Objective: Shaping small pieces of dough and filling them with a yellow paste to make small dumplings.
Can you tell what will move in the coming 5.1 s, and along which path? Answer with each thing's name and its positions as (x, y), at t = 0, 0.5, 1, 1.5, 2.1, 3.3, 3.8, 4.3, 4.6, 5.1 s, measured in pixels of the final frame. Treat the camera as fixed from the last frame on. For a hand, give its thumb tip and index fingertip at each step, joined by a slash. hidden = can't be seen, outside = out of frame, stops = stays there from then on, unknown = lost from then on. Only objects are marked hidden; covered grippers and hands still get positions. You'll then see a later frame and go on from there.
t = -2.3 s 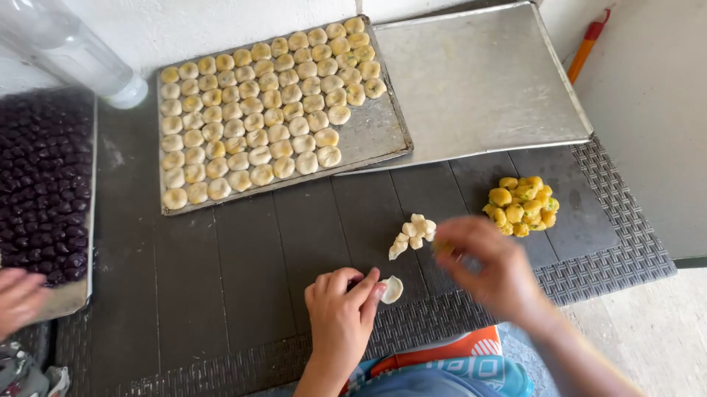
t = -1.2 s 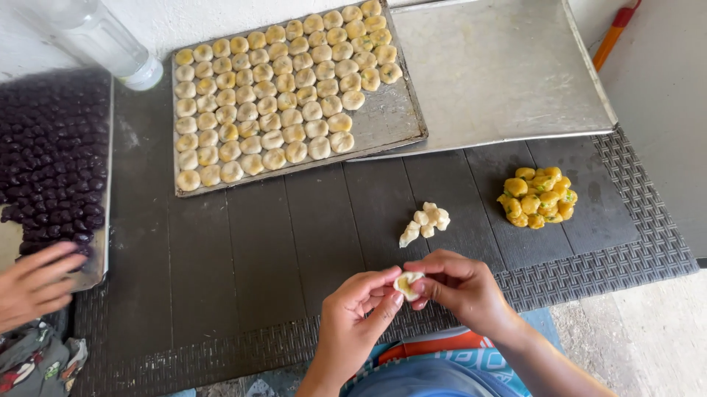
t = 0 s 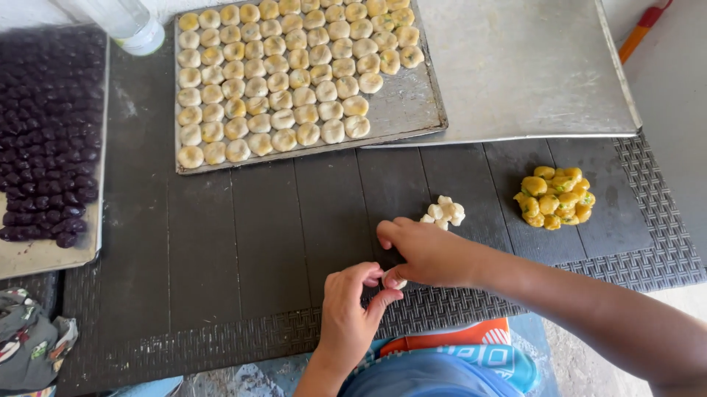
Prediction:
white dough dumpling: (398, 283) (397, 283) (351, 227) (308, 189) stops
white dough dumpling: hidden hidden hidden (421, 260) (413, 269) (417, 272) (419, 275) (412, 272) stops
left hand: (402, 292)/(381, 271) (378, 276)/(386, 257) (356, 241)/(356, 238) (390, 271)/(397, 249) (423, 310)/(416, 263) (412, 278)/(411, 279) (415, 286)/(416, 268) (408, 276)/(406, 266) (403, 279)/(405, 282) (382, 275)/(383, 264)
right hand: (390, 283)/(388, 251) (407, 260)/(388, 256) (453, 223)/(453, 194) (430, 265)/(423, 260) (431, 274)/(432, 235) (434, 279)/(425, 274) (427, 295)/(419, 270) (426, 282)/(400, 264) (427, 269)/(410, 250) (397, 281)/(407, 248)

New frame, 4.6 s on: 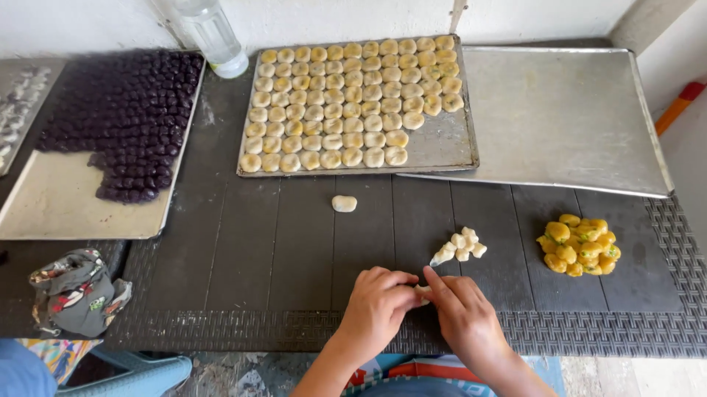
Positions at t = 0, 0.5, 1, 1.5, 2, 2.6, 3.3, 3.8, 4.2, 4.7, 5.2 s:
white dough dumpling: (344, 203) (344, 203) (344, 203) (344, 203) (344, 203) (344, 203) (344, 203) (357, 230) stops
white dough dumpling: (423, 291) (423, 298) (423, 298) (379, 255) (310, 199) stops
white dough dumpling: hidden hidden hidden hidden (447, 248) (435, 266) (419, 292) stops
yellow paste ball: hidden hidden hidden hidden (568, 267) (522, 260) hidden hidden (514, 290) (425, 287) (421, 297)
left hand: (418, 297)/(420, 301) (399, 287)/(402, 278) (413, 287)/(420, 273) (379, 258)/(376, 246) (445, 256)/(449, 248) (401, 292)/(411, 277) (379, 256)/(392, 236) (361, 247)/(362, 229) (378, 269)/(374, 231) (413, 287)/(420, 284) (412, 297)/(420, 281)
right hand: (442, 291)/(429, 270) (412, 299)/(426, 271) (415, 294)/(427, 279) (603, 238)/(588, 216) (549, 273)/(553, 263) (438, 293)/(427, 275) (472, 276)/(475, 245) (525, 277)/(529, 259) (502, 295)/(506, 280) (422, 297)/(425, 289) (422, 295)/(421, 290)

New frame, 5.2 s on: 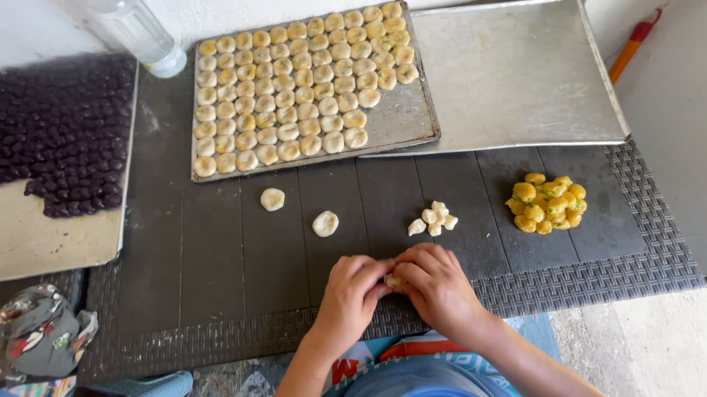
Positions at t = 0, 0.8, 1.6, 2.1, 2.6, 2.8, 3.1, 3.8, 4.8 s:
white dough dumpling: (394, 281) (401, 273) (398, 283) (399, 285) (393, 283) (313, 257) (258, 223) stops
white dough dumpling: hidden hidden hidden hidden hidden hidden (402, 227) (344, 271) (408, 264)
left hand: (388, 282)/(393, 265) (394, 279)/(393, 271) (388, 290)/(369, 266) (385, 279)/(388, 264) (398, 297)/(389, 269) (312, 269)/(308, 253) (290, 259)/(283, 244) (306, 288)/(311, 261) (368, 279)/(374, 262)
right hand: (397, 279)/(395, 273) (407, 286)/(388, 269) (389, 282)/(390, 252) (398, 283)/(397, 261) (394, 282)/(391, 275) (417, 230)/(406, 215) (405, 227)/(401, 215) (393, 278)/(379, 258) (411, 267)/(412, 242)

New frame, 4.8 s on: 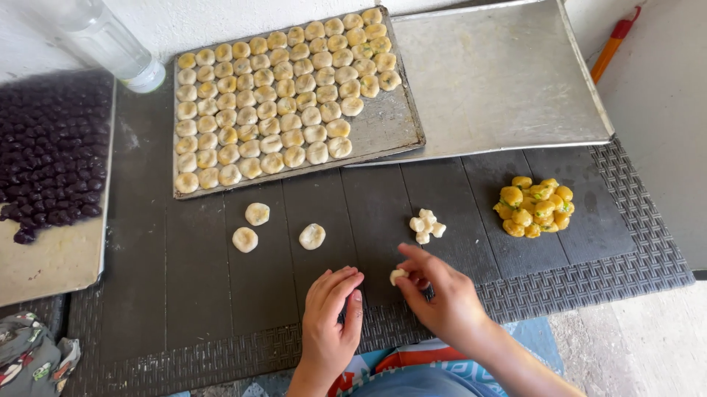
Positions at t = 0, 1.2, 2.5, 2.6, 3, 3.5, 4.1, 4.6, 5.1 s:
white dough dumpling: (398, 277) (391, 279) (389, 284) (387, 281) (371, 285) (372, 286) (376, 284) (379, 290) (251, 238)
yellow paste ball: hidden (547, 218) (386, 284) (384, 283) (373, 288) hidden hidden hidden hidden
left hand: (357, 293)/(363, 275) (396, 319)/(387, 278) (379, 297)/(376, 269) (378, 294)/(369, 267) (362, 286)/(361, 276) (365, 283)/(363, 280) (362, 294)/(352, 268) (371, 289)/(366, 286) (350, 285)/(351, 274)
right hand: (401, 279)/(401, 254) (528, 210)/(523, 193) (396, 289)/(388, 272) (390, 284)/(383, 271) (375, 297)/(363, 272) (381, 281)/(369, 271) (376, 287)/(368, 261) (437, 237)/(435, 216) (417, 269)/(413, 261)

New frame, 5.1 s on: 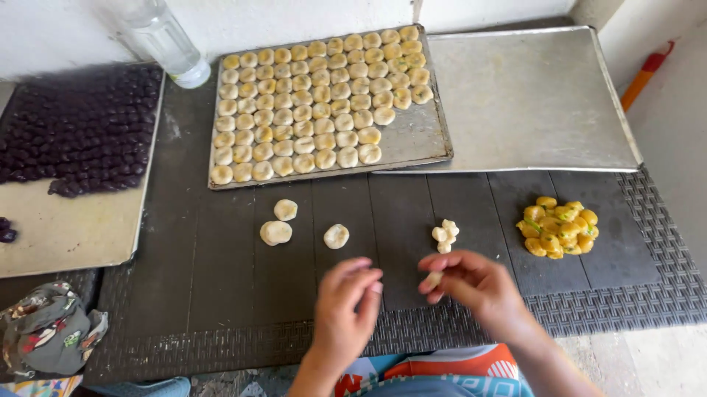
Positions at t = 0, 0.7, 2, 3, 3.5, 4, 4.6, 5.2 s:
small white dough piece: (433, 280) (383, 290) hidden (404, 281) stops
clump of white dough pieces: (445, 235) (445, 235) (445, 235) (444, 239) (463, 259) (456, 255) (501, 256) (473, 268)
left hand: (373, 284)/(375, 273) (397, 296)/(379, 295) (426, 322)/(421, 321) (345, 288)/(345, 278) (418, 274)/(428, 265) (455, 242)/(453, 245) (381, 220)/(385, 217) (471, 275)/(466, 270)
right hand: (438, 275)/(436, 268) (452, 247)/(426, 224) (432, 324)/(421, 313) (457, 242)/(443, 219) (484, 259)/(484, 252) (468, 269)/(475, 261) (517, 256)/(511, 245) (494, 263)/(483, 252)

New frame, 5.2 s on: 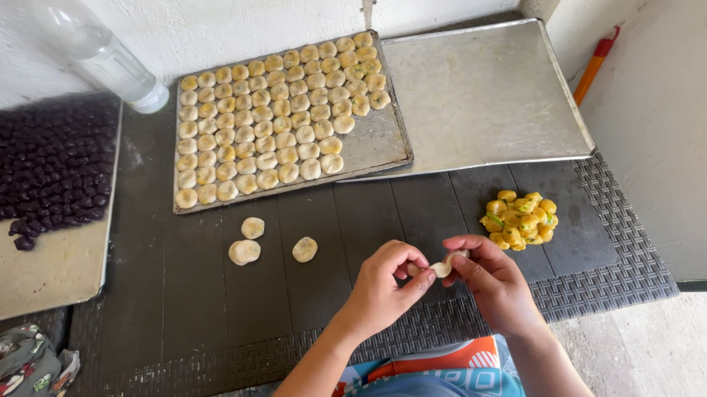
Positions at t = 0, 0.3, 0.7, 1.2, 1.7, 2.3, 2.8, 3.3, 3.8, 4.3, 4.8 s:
small white dough piece: (374, 287) (374, 287) (374, 287) (374, 287) (374, 287) (374, 287) (374, 287) (374, 287) (374, 287) (318, 250) (319, 252)
clump of white dough pieces: (439, 267) (431, 268) (441, 275) (433, 281) (428, 292) (353, 263) (365, 281) (398, 297) (433, 270) (391, 291) (382, 297)
small white dough piece: (420, 262) (420, 262) (420, 262) (420, 262) (420, 262) (420, 262) (417, 279) (413, 298) hidden hidden hidden
left hand: (433, 275)/(428, 271) (421, 277)/(432, 254) (431, 281)/(435, 268) (434, 295)/(433, 273) (417, 288)/(413, 282) (368, 284)/(361, 247) (373, 294)/(372, 269) (401, 303)/(400, 289) (370, 271)/(376, 251) (338, 287)/(348, 278) (394, 331)/(382, 283)
right hand: (458, 261)/(447, 250) (447, 269)/(447, 261) (443, 277)/(438, 265) (438, 284)/(434, 272) (448, 290)/(443, 293) (476, 276)/(473, 296) (421, 262)/(414, 251) (416, 292)/(404, 285) (432, 279)/(426, 261) (395, 294)/(389, 279) (393, 327)/(386, 285)

